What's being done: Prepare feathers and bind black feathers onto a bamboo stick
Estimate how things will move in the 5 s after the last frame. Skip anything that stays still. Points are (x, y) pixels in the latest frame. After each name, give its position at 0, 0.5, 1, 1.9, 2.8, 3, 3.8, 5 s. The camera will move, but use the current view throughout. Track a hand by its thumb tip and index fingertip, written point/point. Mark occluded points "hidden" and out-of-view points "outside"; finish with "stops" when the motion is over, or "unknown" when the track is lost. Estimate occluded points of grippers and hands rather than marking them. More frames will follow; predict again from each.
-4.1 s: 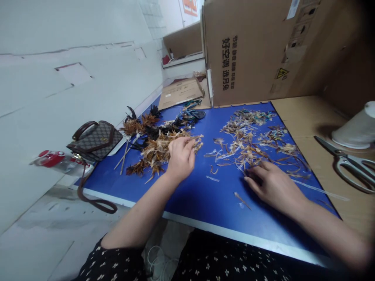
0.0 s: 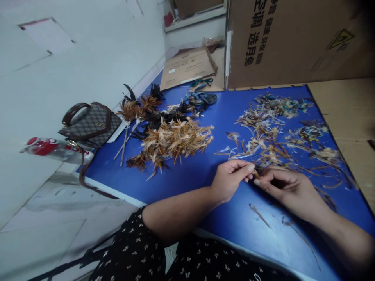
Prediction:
left hand: (256, 166)/(253, 167) (257, 169)/(254, 166) (258, 171)/(256, 166) (256, 169)/(253, 162) (255, 166)/(255, 165) (257, 168)/(256, 167) (258, 168)/(255, 169) (257, 166)/(257, 173)
right hand: (254, 182)/(259, 189) (257, 179)/(257, 192) (256, 180)/(253, 180) (269, 168)/(269, 169) (256, 180)/(255, 178) (256, 178)/(255, 176) (255, 178)/(253, 180) (263, 180)/(261, 178)

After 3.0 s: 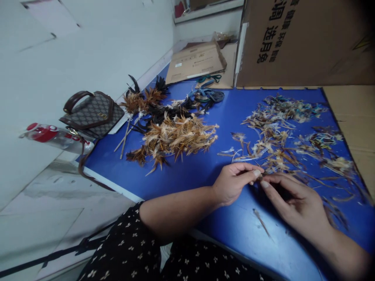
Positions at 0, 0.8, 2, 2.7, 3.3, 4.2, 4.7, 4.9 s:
small bunch of brown feathers: (260, 176) (260, 178) (262, 174) (263, 179) (258, 176) (264, 177) (267, 174) (265, 173)
left hand: (264, 173)/(263, 172) (265, 174)/(261, 173) (265, 172)/(263, 179) (271, 177)/(259, 183) (261, 167)/(257, 172) (272, 177)/(265, 182) (270, 179)/(267, 174) (268, 173)/(264, 176)
right hand: (262, 184)/(261, 181) (261, 184)/(258, 186) (269, 187)/(267, 184) (268, 182)/(267, 182) (287, 171)/(287, 172) (272, 177)/(268, 173) (273, 175)/(271, 175) (268, 176)/(265, 177)

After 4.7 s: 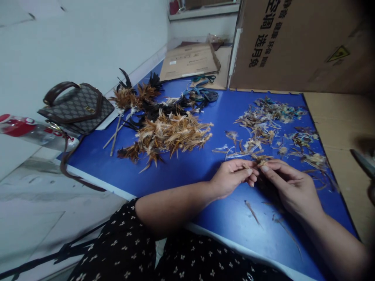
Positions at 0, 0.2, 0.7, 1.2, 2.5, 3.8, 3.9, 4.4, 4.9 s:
small bunch of brown feathers: (258, 168) (256, 167) (256, 168) (257, 174) (256, 178) (253, 179) (254, 179) (253, 176) (257, 184)
left hand: (260, 171)/(257, 168) (259, 166)/(255, 169) (260, 168)/(258, 169) (263, 172)/(259, 175) (265, 173)/(258, 184) (264, 171)/(256, 175) (265, 172)/(255, 175) (262, 167)/(253, 171) (268, 177)/(258, 179)
right hand: (263, 168)/(261, 168) (259, 169)/(256, 170) (256, 173)/(252, 176) (256, 178)/(251, 180) (261, 178)/(252, 171) (269, 125)/(268, 128) (273, 119)/(271, 120) (294, 128)/(288, 128) (277, 158)/(271, 151)

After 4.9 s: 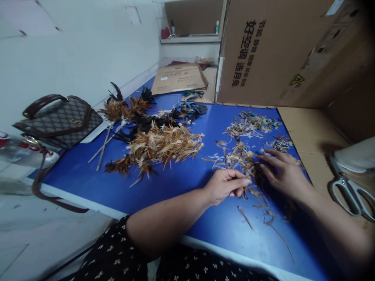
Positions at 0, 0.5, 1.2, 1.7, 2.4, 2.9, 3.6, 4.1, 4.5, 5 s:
small bunch of brown feathers: (246, 188) (249, 193) (250, 194) (246, 188) (239, 173) (248, 181) (245, 191) (237, 171) (243, 181) (248, 187)
left hand: (254, 181)/(247, 183) (259, 191)/(252, 191) (260, 194)/(254, 194) (257, 187)/(249, 185) (244, 169)/(241, 171) (250, 178)/(248, 179) (254, 187)/(250, 188) (239, 168)/(237, 169) (248, 178)/(242, 181) (253, 187)/(246, 189)
right hand: (261, 163)/(256, 157) (258, 157)/(252, 154) (249, 144)/(249, 143) (253, 143)/(252, 145) (252, 148)/(252, 151) (250, 178)/(244, 182) (258, 183)/(253, 181) (261, 178)/(260, 178) (246, 182)/(245, 182) (250, 183)/(249, 183)

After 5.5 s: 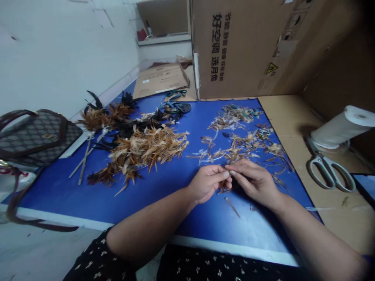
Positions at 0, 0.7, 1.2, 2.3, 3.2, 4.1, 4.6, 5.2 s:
small bunch of brown feathers: (226, 177) (225, 179) (226, 178) (235, 178) (231, 173) (227, 175) (204, 155) (205, 156)
left hand: (232, 172)/(228, 177) (232, 171)/(227, 175) (231, 170)/(227, 175) (234, 180)/(236, 181) (234, 174)/(231, 176) (232, 172)/(229, 175) (202, 143)/(200, 149) (203, 149)/(203, 151)
right hand: (233, 173)/(224, 168) (291, 170)/(306, 181) (281, 160)/(284, 163) unknown

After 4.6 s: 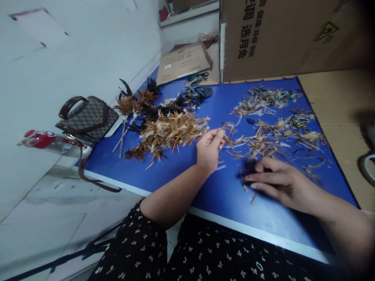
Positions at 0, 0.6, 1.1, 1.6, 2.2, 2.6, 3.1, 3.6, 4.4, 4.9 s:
small bunch of brown feathers: (226, 140) (228, 140) (201, 126) (198, 124) (208, 132) (212, 134) (222, 142) (224, 144) (227, 146) (229, 147)
pile of loose feather scraps: (274, 126) (274, 126) (274, 126) (265, 125) (267, 131) (274, 120) (275, 120) (271, 117) (268, 112) (270, 113)
left hand: (225, 128)/(222, 134) (227, 133)/(226, 135) (194, 116)/(195, 118) (191, 116)/(195, 117) (204, 123)/(207, 125) (211, 125)/(211, 128) (222, 132)/(222, 136) (224, 135)/(225, 140) (229, 135)/(229, 141) (231, 138)/(231, 143)
right hand: (254, 185)/(246, 182) (263, 206)/(259, 209) (250, 179)/(241, 164) (206, 154)/(204, 139) (279, 260)/(250, 225) (258, 160)/(243, 144) (319, 231)/(329, 196) (289, 156)/(305, 138) (285, 139)/(289, 122) (281, 134)/(280, 137)

